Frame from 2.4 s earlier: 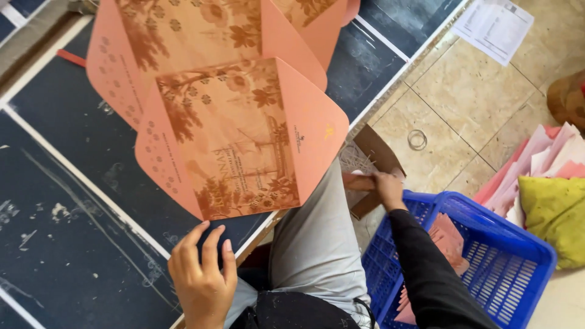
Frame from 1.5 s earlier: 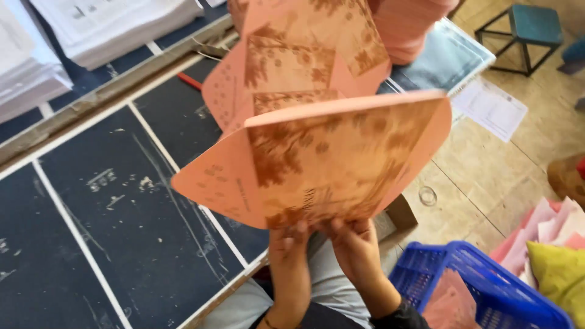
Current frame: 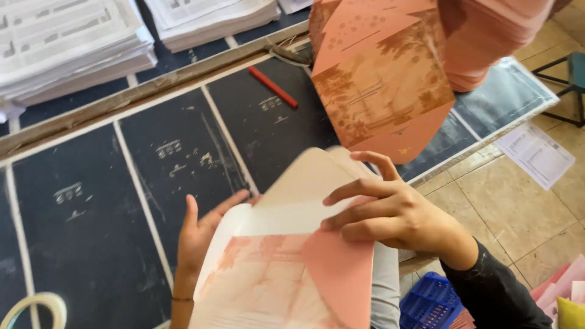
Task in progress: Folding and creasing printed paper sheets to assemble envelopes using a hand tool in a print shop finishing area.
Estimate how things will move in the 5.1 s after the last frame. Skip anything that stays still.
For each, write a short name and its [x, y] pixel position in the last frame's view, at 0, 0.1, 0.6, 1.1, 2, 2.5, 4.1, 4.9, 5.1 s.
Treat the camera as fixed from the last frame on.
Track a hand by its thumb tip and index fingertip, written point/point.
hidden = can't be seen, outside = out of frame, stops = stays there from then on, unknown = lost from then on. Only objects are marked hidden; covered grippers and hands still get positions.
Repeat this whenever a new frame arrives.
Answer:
stack of pink printed envelope sheets: [288, 251] [287, 244] [266, 214] [243, 212] [249, 213] [249, 213] [269, 193] [259, 281] [252, 223]
batch of pink printed envelope sheets: [384, 84] [384, 84] [384, 84] [384, 84] [379, 49] [374, 48] hidden [257, 168] [242, 216]
left hand: [197, 198]/[248, 194] [200, 210]/[226, 197] [203, 210]/[192, 203] [207, 207]/[200, 204] [214, 205]/[197, 204] [215, 204]/[200, 201] [226, 195]/[210, 193] [206, 198]/[209, 186] [161, 184]/[197, 191]
right hand: [355, 231]/[346, 236] [332, 225]/[330, 231] [334, 181]/[306, 169] [298, 200]/[302, 191] [412, 38]/[441, 45] [397, 45]/[421, 42] unknown

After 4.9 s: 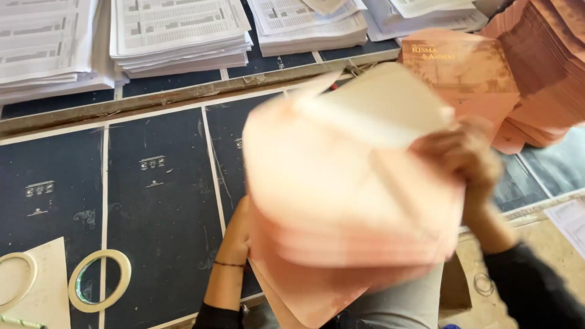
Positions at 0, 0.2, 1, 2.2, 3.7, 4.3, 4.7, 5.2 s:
stack of pink printed envelope sheets: [306, 288] [307, 229] [305, 200] [340, 197] [335, 187] [330, 207] [333, 192] [323, 217]
batch of pink printed envelope sheets: [352, 178] [316, 220] [305, 210] hidden hidden hidden hidden hidden
left hand: [286, 195]/[283, 184] [255, 174]/[269, 187] [270, 226]/[266, 199] [306, 230]/[277, 140] [300, 209]/[258, 141] [293, 222]/[261, 141] [296, 200]/[270, 132] [290, 240]/[255, 145]
right hand: [443, 150]/[429, 166] [369, 225]/[363, 223] [364, 217]/[377, 190] [330, 237]/[309, 151] [373, 189]/[377, 166] [393, 242]/[372, 144] [366, 194]/[374, 146] [351, 234]/[348, 160]

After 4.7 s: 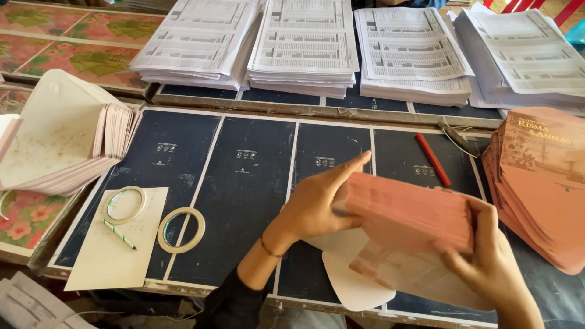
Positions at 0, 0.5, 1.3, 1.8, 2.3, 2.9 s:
stack of pink printed envelope sheets: [405, 228] [393, 245] [389, 228] [383, 220] [359, 194] [351, 230]
left hand: [368, 223]/[368, 157] [355, 254]/[358, 162] [370, 231]/[371, 172] [372, 214]/[371, 198] [316, 147]/[306, 127] [336, 163]/[337, 154]
right hand: [437, 243]/[458, 201] [413, 274]/[429, 203] [416, 240]/[420, 210] [378, 229]/[400, 211] [402, 186]/[416, 170] [367, 211]/[370, 184]

